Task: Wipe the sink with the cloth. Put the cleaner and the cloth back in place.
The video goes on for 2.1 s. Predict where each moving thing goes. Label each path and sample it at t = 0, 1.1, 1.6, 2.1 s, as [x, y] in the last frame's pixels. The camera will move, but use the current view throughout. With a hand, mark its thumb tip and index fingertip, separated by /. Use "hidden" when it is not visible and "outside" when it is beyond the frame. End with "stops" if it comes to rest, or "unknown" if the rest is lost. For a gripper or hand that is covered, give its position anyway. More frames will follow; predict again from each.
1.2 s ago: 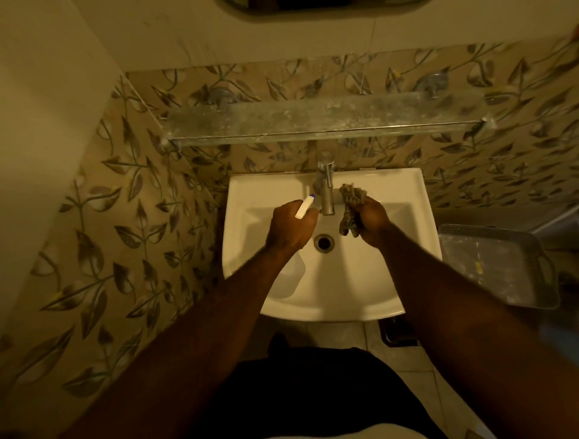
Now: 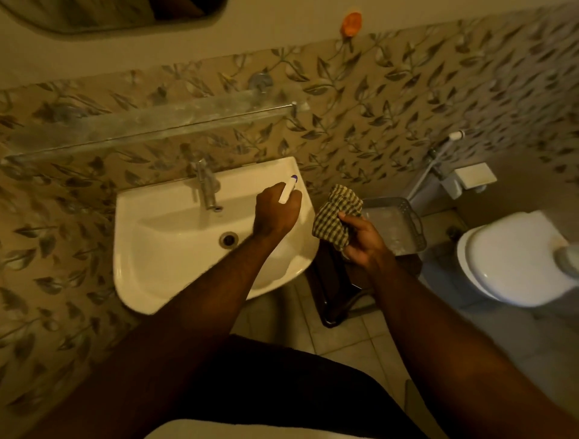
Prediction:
spray bottle with white trigger and blue nozzle: [284, 201] [373, 199] [365, 207] [363, 216]
checkered cloth: [337, 216] [407, 227] [384, 222] [385, 231]
left hand: [295, 190]/[296, 201] [385, 194]/[372, 191] [374, 203]/[365, 202] [375, 209]/[358, 204]
right hand: [337, 217]/[332, 207] [406, 229]/[404, 222] [390, 230]/[388, 224] [388, 244]/[382, 236]

